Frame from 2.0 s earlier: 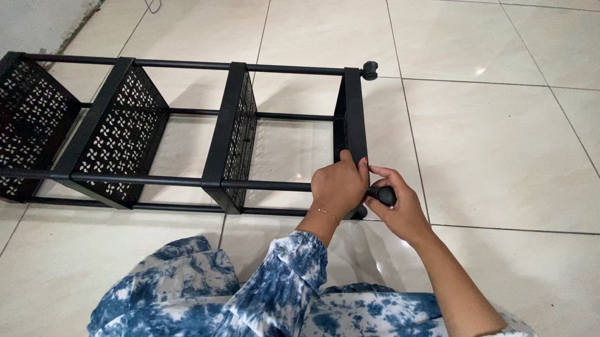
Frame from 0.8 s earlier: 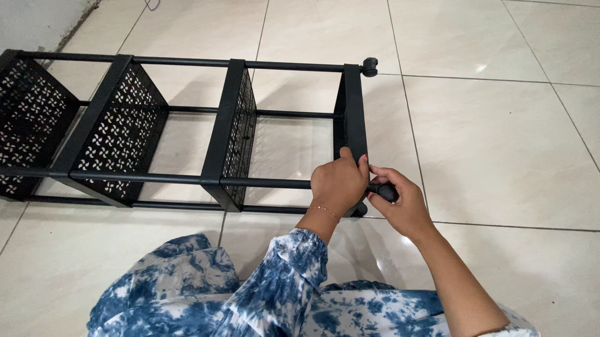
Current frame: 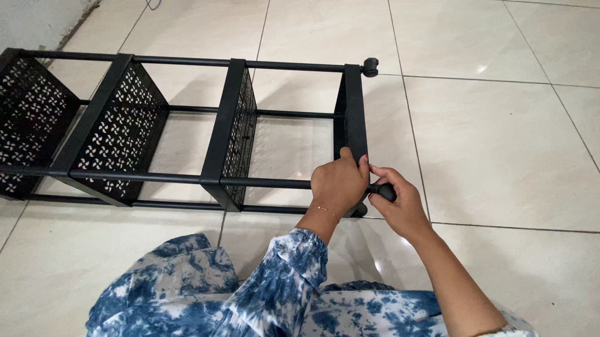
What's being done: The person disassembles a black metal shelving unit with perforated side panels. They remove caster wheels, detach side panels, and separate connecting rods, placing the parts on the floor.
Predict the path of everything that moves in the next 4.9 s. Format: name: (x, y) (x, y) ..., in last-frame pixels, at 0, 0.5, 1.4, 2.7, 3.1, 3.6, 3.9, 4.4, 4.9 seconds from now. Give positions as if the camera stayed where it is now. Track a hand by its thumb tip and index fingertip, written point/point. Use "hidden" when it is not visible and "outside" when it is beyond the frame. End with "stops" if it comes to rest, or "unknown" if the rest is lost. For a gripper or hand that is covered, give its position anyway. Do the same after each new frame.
black shelving unit: (173, 128) (174, 129) (176, 129) (174, 129) (172, 124) (156, 122) (158, 116) stops
black caster wheel: (384, 192) (391, 190) (388, 183) (381, 204) stops
black caster wheel: (360, 210) (360, 210) (360, 210) hidden hidden (364, 194) (374, 177) (376, 182) (376, 187)
black caster wheel: (370, 67) (370, 67) (370, 67) (370, 67) (370, 67) (364, 62) stops
left hand: (364, 159)/(348, 169) (365, 160)/(347, 167) (364, 160)/(346, 166) (362, 199)/(347, 173) (356, 227)/(336, 188) (348, 189)/(332, 187) (360, 164)/(339, 162) (350, 161)/(330, 164) (350, 175)/(329, 176)
right hand: (371, 197)/(368, 171) (383, 195)/(371, 173) (382, 188)/(375, 179) (351, 215)/(350, 210) (354, 221)/(347, 204) (352, 204)/(355, 190) (364, 178)/(361, 167) (364, 178)/(357, 167) (370, 190)/(370, 177)

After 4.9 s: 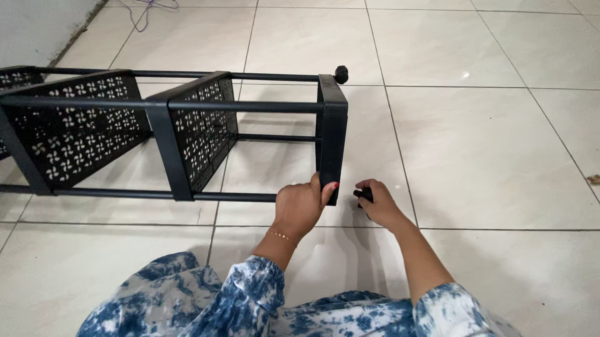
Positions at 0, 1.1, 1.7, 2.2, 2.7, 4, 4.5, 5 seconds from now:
black shelving unit: (145, 134) (153, 155) (151, 159) (155, 172) (154, 180) (153, 181) (153, 180) (145, 157)
black perforated tray: (331, 139) (336, 150) (336, 157) (335, 194) (335, 207) (331, 206) (332, 206) (346, 199)
black caster wheel: (341, 74) (349, 77) (351, 85) (356, 110) (357, 117) (375, 162) (350, 177) hidden
left hand: (336, 185)/(316, 186) (333, 214)/(330, 215) (340, 169)/(329, 167) (341, 129)/(328, 107) (350, 137)/(342, 123) (345, 134)/(333, 120) (347, 140)/(325, 131) (377, 121)/(357, 106)
right hand: (358, 198)/(358, 185) (330, 203)/(337, 166) (346, 161)/(353, 147) (324, 176)/(346, 144) (345, 119)/(352, 116) (371, 171)/(370, 168) (345, 156)/(348, 149) (368, 101)/(369, 109)

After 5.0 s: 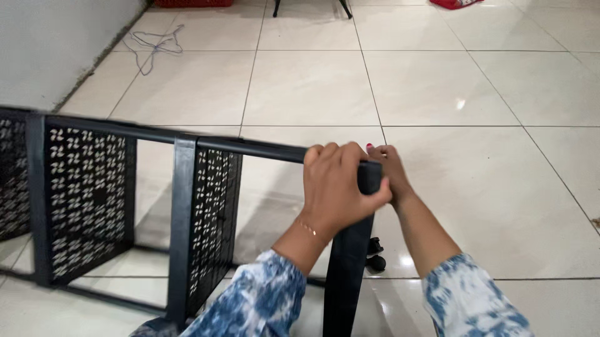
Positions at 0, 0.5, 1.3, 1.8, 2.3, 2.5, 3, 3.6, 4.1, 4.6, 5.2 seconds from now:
black shelving unit: (136, 215) (133, 217) (135, 226) (140, 226) stops
black perforated tray: (351, 253) (365, 240) (369, 233) (367, 234) (371, 236) (372, 237) (371, 236) (371, 234) (368, 239) (371, 236) (371, 235)
black caster wheel: hidden (395, 152) (392, 171) (392, 173) (395, 171) (396, 171) (396, 170) (399, 168) (420, 174) (390, 205) hidden
left hand: (382, 179)/(361, 164) (394, 222)/(361, 161) (394, 192)/(375, 150) (393, 193)/(375, 150) (398, 193)/(378, 153) (399, 193)/(378, 154) (397, 193)/(376, 154) (397, 192)/(372, 159) (389, 184)/(369, 156) stops
right hand: (369, 144)/(370, 151) (381, 140)/(380, 145) (382, 152)/(379, 159) (382, 153)/(374, 159) (390, 152)/(379, 158) (388, 148)/(382, 156) (384, 154)/(375, 157) (381, 158)/(377, 164) (411, 160)/(397, 156) (379, 212)/(374, 206) (369, 229)/(372, 219)

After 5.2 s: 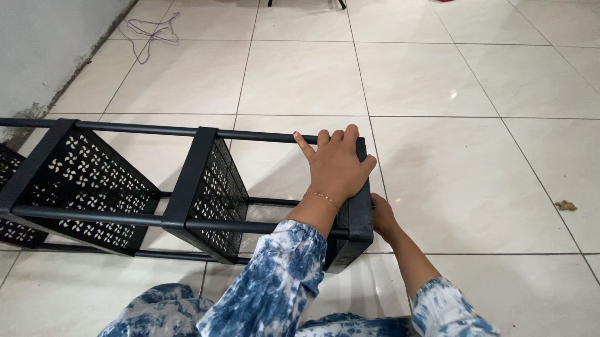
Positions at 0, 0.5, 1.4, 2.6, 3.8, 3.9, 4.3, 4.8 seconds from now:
left hand: (370, 161)/(354, 143) (362, 194)/(343, 166) (362, 248)/(338, 233) (342, 151)/(339, 142) (355, 140)/(328, 137) (359, 147)/(331, 140) (356, 177)/(338, 195) (350, 221)/(349, 224)
right hand: (358, 209)/(360, 201) (382, 194)/(379, 173) (353, 208)/(353, 161) (342, 158)/(348, 144) (354, 149)/(362, 138) (356, 149)/(364, 135) (347, 214)/(360, 198) (331, 188)/(352, 165)

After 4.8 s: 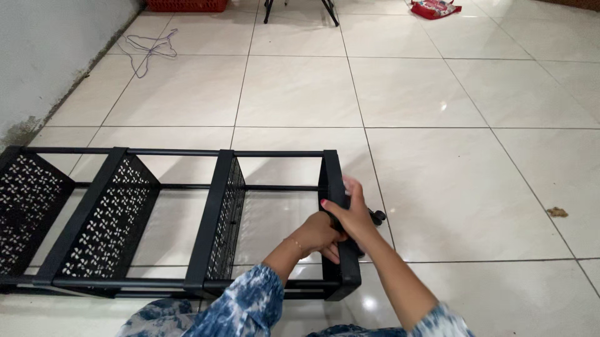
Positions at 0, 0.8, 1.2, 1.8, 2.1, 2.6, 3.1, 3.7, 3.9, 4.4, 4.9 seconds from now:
black shelving unit: (150, 220) (150, 218) (148, 228) (140, 243) (141, 240) (130, 229) (138, 202) (142, 213) (145, 215) stops
black perforated tray: (337, 223) (338, 220) (338, 231) (338, 245) (339, 242) (338, 217) (332, 210) (339, 213) (346, 214) (348, 217) (349, 222)
left hand: (345, 234)/(344, 238) (315, 169)/(315, 147) (317, 168)/(318, 157) (325, 174)/(321, 168) (326, 173)/(316, 168) (329, 142)/(318, 144) (336, 151)/(319, 120) (327, 157)/(328, 156) (337, 160)/(331, 157) (333, 158)/(330, 153) (333, 163)/(332, 160)
right hand: (325, 202)/(345, 179) (322, 176)/(331, 148) (320, 178)/(326, 154) (322, 177)/(323, 162) (325, 186)/(334, 158) (336, 161)/(343, 128) (341, 202)/(356, 169) (374, 222)/(370, 215) (355, 172)/(361, 157) (333, 163)/(334, 154) (332, 165)/(334, 156)

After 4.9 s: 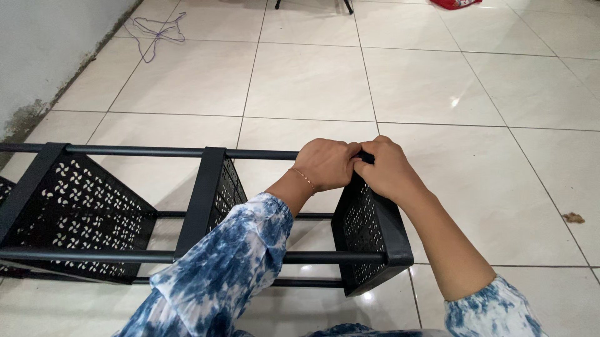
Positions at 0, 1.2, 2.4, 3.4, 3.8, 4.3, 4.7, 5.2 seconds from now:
black shelving unit: (148, 213) (148, 215) (168, 222) stops
black perforated tray: (370, 227) (383, 233) (395, 196) (433, 218) (407, 219) (417, 211) stops
black caster wheel: hidden hidden hidden hidden hidden hidden (355, 207) (402, 203)
black caster wheel: hidden (352, 198) (352, 198) (352, 198) (352, 198) (350, 196) (359, 193) (412, 208)
left hand: (356, 161)/(353, 158) (364, 163)/(370, 153) (446, 254)/(441, 247) (380, 230)/(369, 208) (364, 232)/(362, 206) (352, 227)/(351, 209) (362, 201)/(359, 198) (400, 196)/(394, 184)
right hand: (354, 164)/(355, 154) (376, 175)/(365, 165) (467, 207)/(469, 202) (479, 260)/(477, 233) (444, 245)/(450, 226) (362, 225)/(340, 195) (358, 204)/(354, 196) (412, 222)/(414, 199)

